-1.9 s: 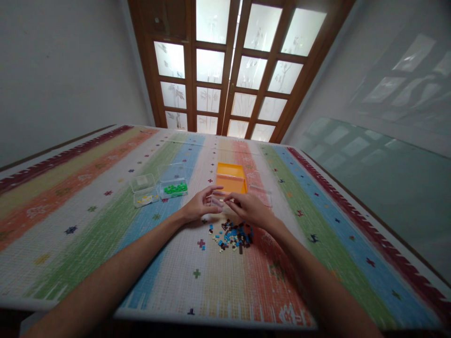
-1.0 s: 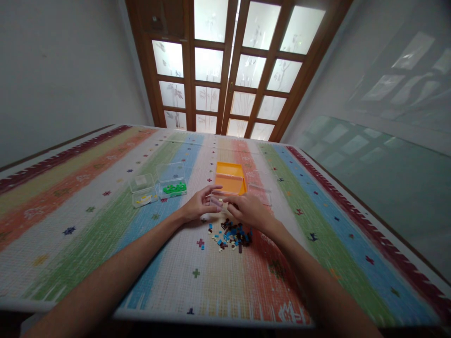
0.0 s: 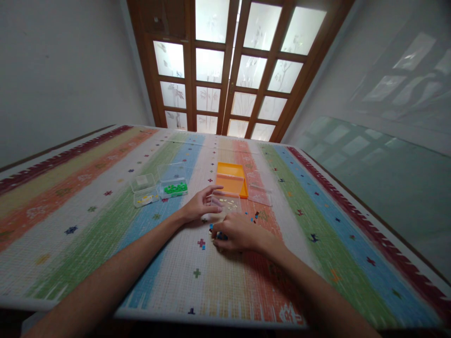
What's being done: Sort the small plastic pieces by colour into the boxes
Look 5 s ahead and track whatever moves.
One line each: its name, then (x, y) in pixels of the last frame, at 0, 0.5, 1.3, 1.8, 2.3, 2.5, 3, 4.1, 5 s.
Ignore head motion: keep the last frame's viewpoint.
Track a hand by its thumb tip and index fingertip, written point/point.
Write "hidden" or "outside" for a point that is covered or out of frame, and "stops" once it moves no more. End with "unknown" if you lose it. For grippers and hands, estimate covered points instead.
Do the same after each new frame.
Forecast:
right hand: (218, 240)/(216, 241) (215, 238)/(214, 241) (224, 205)/(222, 208) (227, 223)/(221, 225) (224, 235)/(216, 239) (224, 236)/(215, 241) (222, 241)/(214, 245) (228, 205)/(226, 203) (228, 206)/(223, 206)

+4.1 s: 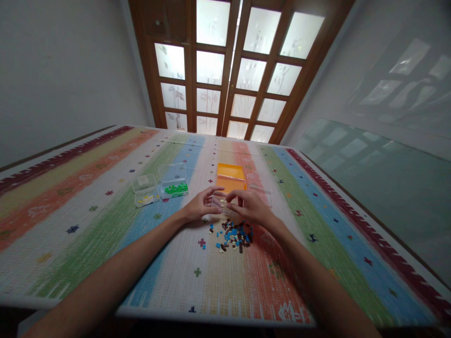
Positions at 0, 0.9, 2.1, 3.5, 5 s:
right hand: (228, 205)/(226, 203) (227, 207)/(223, 207) (234, 217)/(227, 215) (230, 216)/(226, 212) (216, 234)/(212, 237)

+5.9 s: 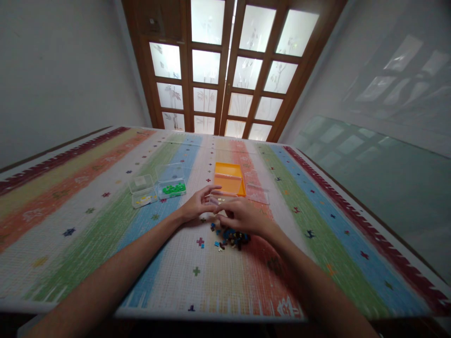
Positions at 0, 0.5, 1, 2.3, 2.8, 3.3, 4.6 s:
left hand: (219, 211)/(221, 189) (220, 213)/(222, 190) (220, 213)/(222, 190) (219, 219)/(219, 190) stops
right hand: (219, 217)/(214, 219) (218, 201)/(214, 202) (223, 199)/(218, 199) (241, 236)/(237, 238) (242, 228)/(239, 230) (229, 211)/(227, 213) (239, 219)/(231, 216)

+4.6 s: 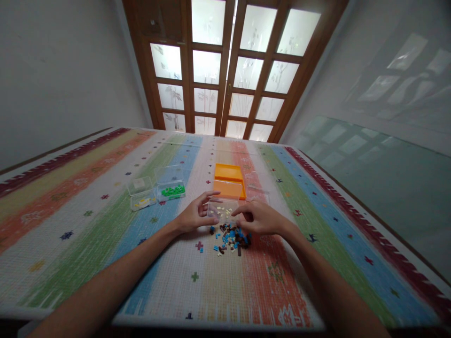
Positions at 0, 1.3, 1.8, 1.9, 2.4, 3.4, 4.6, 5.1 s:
right hand: (239, 223)/(231, 219) (236, 228)/(227, 224) (237, 228)/(228, 221) (237, 228)/(228, 221) (240, 225)/(232, 216) (239, 224)/(233, 214) (238, 241)/(235, 244) (234, 226)/(232, 229)

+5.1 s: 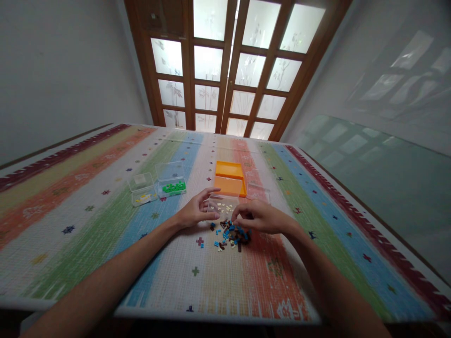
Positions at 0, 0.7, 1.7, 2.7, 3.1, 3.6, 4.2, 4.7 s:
right hand: (235, 222)/(232, 225) (216, 202)/(214, 205) (235, 235)/(232, 240) (228, 210)/(224, 211) (226, 207)/(220, 208) (241, 217)/(228, 216) (243, 221)/(228, 220) (245, 220)/(235, 215)

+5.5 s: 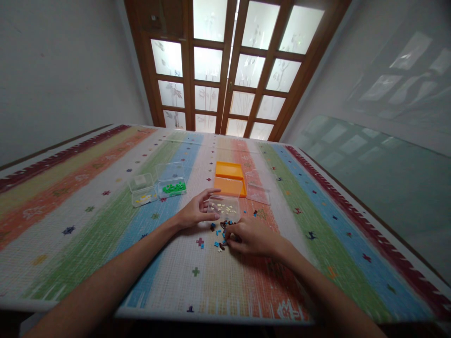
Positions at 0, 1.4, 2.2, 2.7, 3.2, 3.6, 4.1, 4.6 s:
right hand: (232, 241)/(230, 245) (234, 235)/(235, 237) (231, 213)/(229, 215) (226, 208)/(223, 209) (232, 210)/(227, 211) (227, 212)/(224, 212) (237, 209)/(229, 208) (245, 242)/(239, 244)

